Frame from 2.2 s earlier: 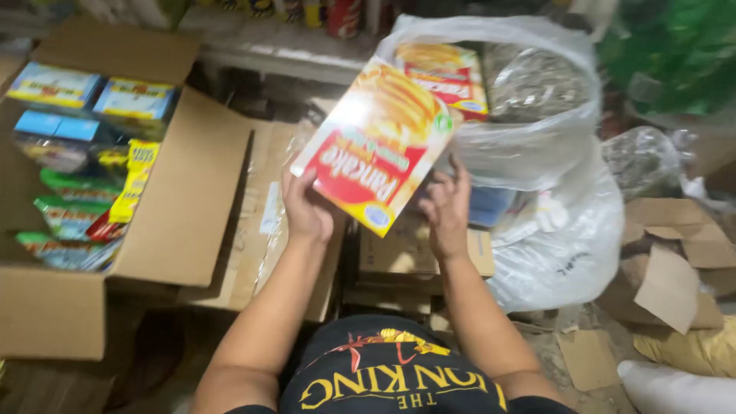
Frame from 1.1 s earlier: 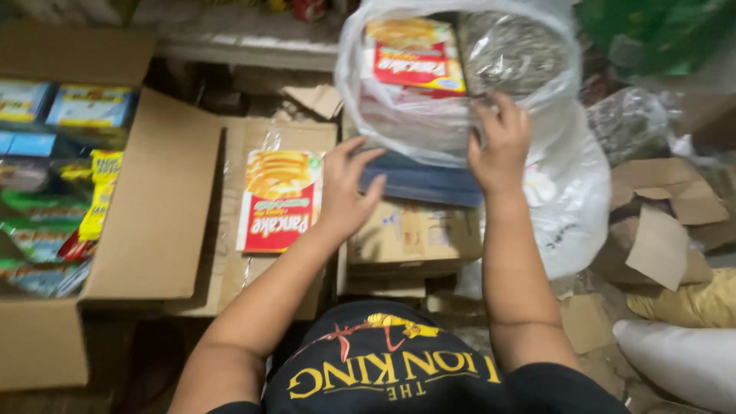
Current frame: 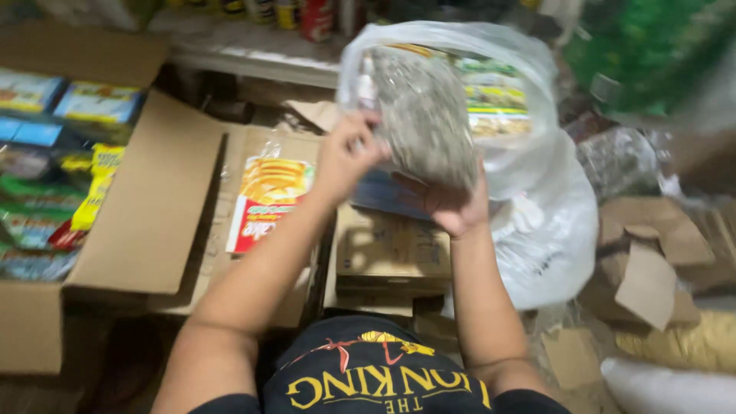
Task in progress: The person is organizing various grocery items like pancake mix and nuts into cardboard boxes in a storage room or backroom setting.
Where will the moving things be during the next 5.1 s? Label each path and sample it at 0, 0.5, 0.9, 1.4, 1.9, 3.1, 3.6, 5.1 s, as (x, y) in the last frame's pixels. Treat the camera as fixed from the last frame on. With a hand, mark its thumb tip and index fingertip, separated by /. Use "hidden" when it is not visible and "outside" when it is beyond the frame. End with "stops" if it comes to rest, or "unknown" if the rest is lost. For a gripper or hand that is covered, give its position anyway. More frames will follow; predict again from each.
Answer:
clear bag of sunflower seeds: (423, 117) (304, 183) (88, 205) outside outside (1, 182) outside (29, 214)
left hand: (383, 150)/(368, 154) (252, 194)/(270, 180) (19, 222)/(35, 199) outside outside outside outside (21, 224)/(30, 223)
right hand: (476, 153)/(423, 146) (347, 200)/(318, 168) (197, 202)/(170, 185) (28, 177)/(33, 167) (63, 162)/(79, 160) (63, 149)/(77, 121) (49, 126)/(40, 93) (26, 206)/(17, 171)

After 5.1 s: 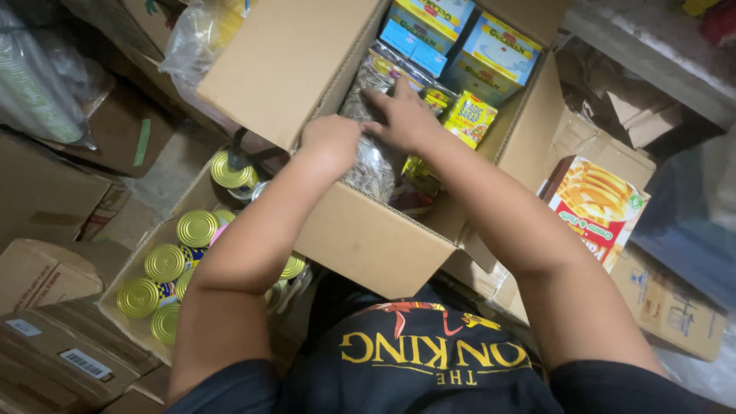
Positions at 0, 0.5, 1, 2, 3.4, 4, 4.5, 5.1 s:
clear bag of sunflower seeds: (374, 144) (380, 112) stops
green and yellow bag of nuts: hidden hidden outside outside outside outside (583, 222) (446, 109)
translucent white plastic grocery bag: (719, 190) (719, 190) (719, 190) outside outside stops
left hand: (346, 141)/(346, 141) (438, 184)/(438, 151) (700, 341)/outside outside outside outside (607, 257)/(567, 218) (454, 101)/(454, 92)
right hand: (364, 130)/(366, 89) (493, 162)/(496, 139) outside outside outside outside (720, 320)/(678, 228) (546, 211)/(544, 181)

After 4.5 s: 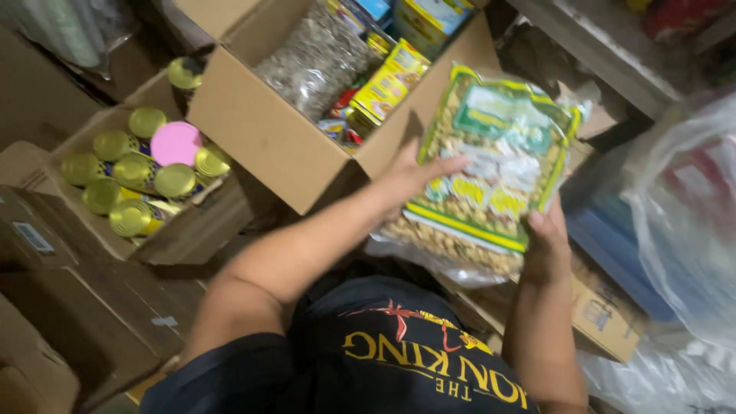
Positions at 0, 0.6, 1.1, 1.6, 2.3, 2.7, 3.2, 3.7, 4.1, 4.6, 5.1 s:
green and yellow bag of nuts: (489, 173) (394, 57) (383, 97) (376, 90) (378, 100) (357, 57) (340, 57) (341, 58) (334, 44) (348, 59) (378, 76)
left hand: (461, 161)/(453, 142) (375, 23)/(385, 25) (372, 61)/(370, 62) (370, 72)/(360, 40) (374, 49)/(364, 55) outside (342, 5)/outside (352, 36)/outside (346, 10)/outside (342, 27)/(314, 26) (370, 62)/(359, 22)
right hand: (534, 217)/(537, 156) (433, 130)/(443, 110) (400, 125)/(422, 100) (349, 127)/(359, 84) (347, 125)/(370, 72) (372, 93)/(414, 53) (327, 78)/(379, 52) (323, 99)/(382, 63) (323, 87)/(353, 37) (347, 97)/(393, 62) (357, 106)/(407, 61)

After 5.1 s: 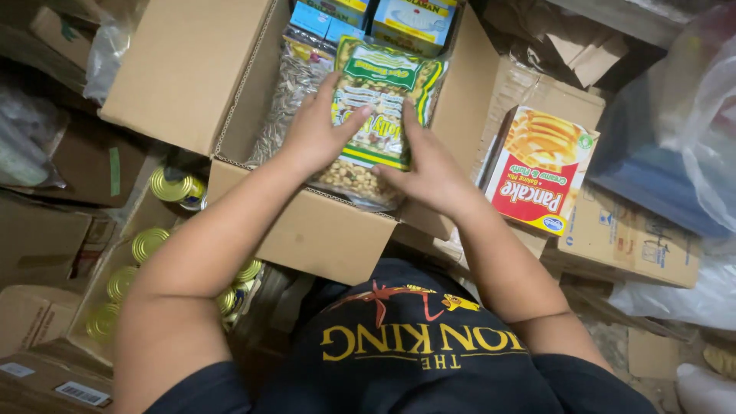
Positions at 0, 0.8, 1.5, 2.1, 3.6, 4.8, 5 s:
green and yellow bag of nuts: (377, 121) (368, 135) (380, 235) stops
large cardboard box of groceries: (339, 115) (339, 115) (339, 115) (339, 115) (324, 79) stops
left hand: (368, 115)/(333, 70) (376, 136)/(364, 82) (469, 210)/(473, 170) (432, 235)/(436, 231) (392, 185)/(378, 152) (204, 135)/(127, 133) (86, 105)/(66, 118)
right hand: (379, 172)/(411, 99) (387, 128)/(403, 81) (480, 193)/(494, 165) (479, 204)/(464, 178) (380, 165)/(372, 114) (330, 178)/(334, 124) (330, 178)/(330, 126)

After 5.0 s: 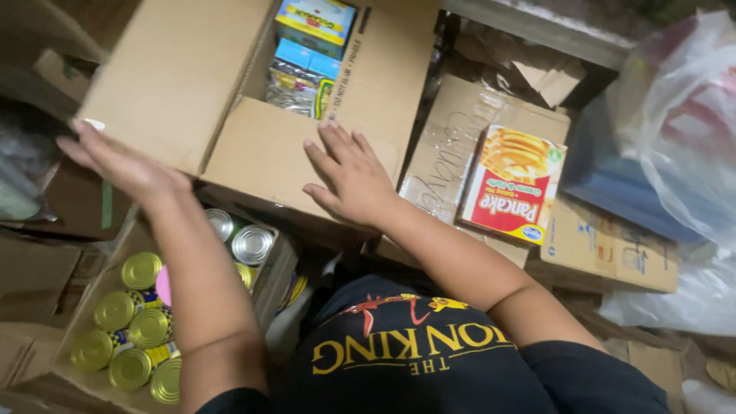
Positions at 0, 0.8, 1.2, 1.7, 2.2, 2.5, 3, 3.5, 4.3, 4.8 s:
large cardboard box of groceries: (299, 103) (339, 107) (325, 114) (319, 118) (338, 110) (336, 117) (330, 117) (327, 107) (344, 120) (344, 116)
left hand: (81, 129)/(61, 143) (293, 156)/(298, 136) (172, 106)/(147, 85) (133, 133)/(134, 100) (176, 123)/(181, 99) (170, 137)/(154, 88) (163, 148)/(147, 97) (164, 127)/(69, 103) (236, 114)/(107, 96) (250, 130)/(201, 111)
right hand: (309, 189)/(309, 142) (367, 128)/(371, 90) (346, 103)/(341, 78) (350, 92)/(366, 80) (471, 99)/(483, 91) (443, 86)/(448, 82) outside (395, 38)/(397, 27) (388, 80)/(373, 56) (381, 154)/(377, 56)

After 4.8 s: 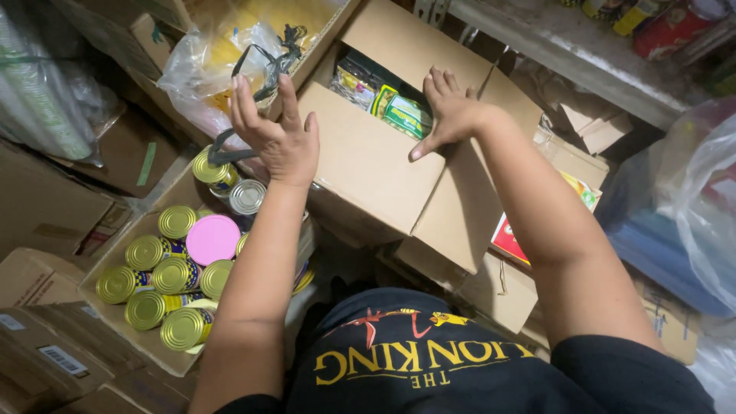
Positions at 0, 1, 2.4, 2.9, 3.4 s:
large cardboard box of groceries: (385, 129) (384, 137) hidden hidden (369, 142)
left hand: (309, 110)/(282, 77) (359, 124)/(368, 92) unknown
right hand: (415, 159)/(429, 75) (428, 154)/(463, 107) unknown

